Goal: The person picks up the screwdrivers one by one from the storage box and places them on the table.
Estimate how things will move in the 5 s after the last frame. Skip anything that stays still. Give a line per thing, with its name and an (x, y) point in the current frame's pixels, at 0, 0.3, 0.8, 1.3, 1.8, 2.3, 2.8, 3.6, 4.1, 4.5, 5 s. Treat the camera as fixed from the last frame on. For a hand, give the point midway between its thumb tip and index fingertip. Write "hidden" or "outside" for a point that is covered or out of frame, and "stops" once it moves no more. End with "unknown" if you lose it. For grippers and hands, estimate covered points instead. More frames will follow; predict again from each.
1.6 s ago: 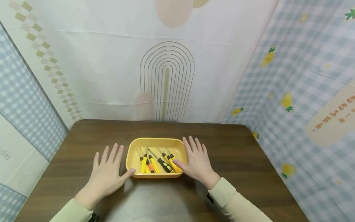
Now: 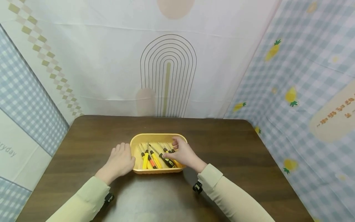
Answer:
small yellow screwdriver with black collar: (174, 158) (174, 158) (171, 154) (171, 154) (170, 153) (174, 151) (186, 142) (198, 146) (199, 148) stops
right hand: (169, 146) (169, 148) (170, 150) (170, 151) (169, 149) (173, 142) (186, 134) (199, 138) (200, 141) (200, 143) (201, 145)

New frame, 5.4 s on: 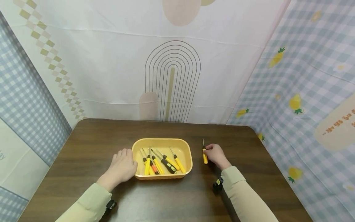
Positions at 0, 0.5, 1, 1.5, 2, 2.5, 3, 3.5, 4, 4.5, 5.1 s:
small yellow screwdriver with black collar: (178, 161) (178, 161) (178, 161) (178, 161) (178, 161) (178, 161) (178, 161) (177, 160) (176, 158) (176, 157) (182, 152)
right hand: (205, 150) (206, 149) (204, 142) (192, 141) (179, 143) (174, 147) (173, 149) (175, 152) (174, 154) (173, 151) (180, 140)

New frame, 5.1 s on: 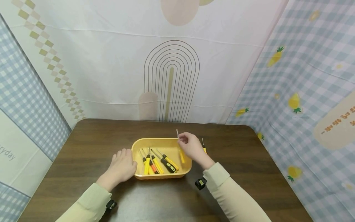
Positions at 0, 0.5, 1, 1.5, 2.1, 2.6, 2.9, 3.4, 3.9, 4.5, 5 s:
small yellow screwdriver with black collar: (181, 151) (193, 147) (205, 150) (211, 153) (213, 156) (213, 158) (213, 158) (213, 157) (210, 152) stops
right hand: (179, 139) (192, 136) (204, 139) (211, 144) (212, 149) (212, 149) (213, 151) (214, 155) (212, 149) stops

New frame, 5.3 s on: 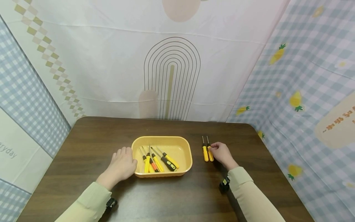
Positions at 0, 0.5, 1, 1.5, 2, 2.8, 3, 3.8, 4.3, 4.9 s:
small yellow screwdriver with black collar: (168, 157) (168, 157) (168, 157) (168, 157) (168, 157) (168, 157) (168, 157) (168, 156) (168, 157) (173, 147)
right hand: (211, 147) (211, 141) (201, 137) (189, 136) (174, 142) (169, 151) (169, 153) (168, 155) (170, 156) (174, 147)

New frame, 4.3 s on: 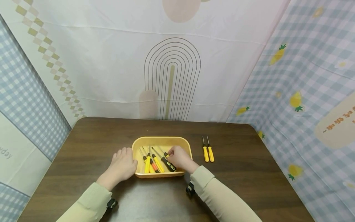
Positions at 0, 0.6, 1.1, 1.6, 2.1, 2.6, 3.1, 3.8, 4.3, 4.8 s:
small yellow screwdriver with black collar: (169, 157) (173, 147) (187, 141) (202, 142) (213, 146) (217, 150) (218, 154) (215, 151) stops
right hand: (170, 157) (174, 147) (187, 140) (202, 141) (213, 144) (217, 147) (218, 151) (216, 149) (216, 145) (212, 141)

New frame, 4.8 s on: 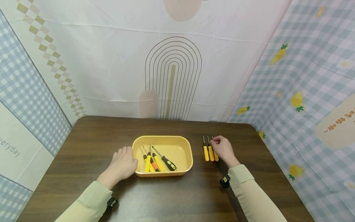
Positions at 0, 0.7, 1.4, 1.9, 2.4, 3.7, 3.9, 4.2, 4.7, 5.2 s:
large black-handled screwdriver with yellow spots: (166, 160) (166, 160) (166, 160) (166, 160) (166, 160) (167, 160) (168, 157) (175, 146) (191, 142) (209, 142)
right hand: (213, 141) (194, 138) (179, 140) (170, 148) (167, 153) (168, 159) (169, 156) (176, 145) (192, 139) (210, 141)

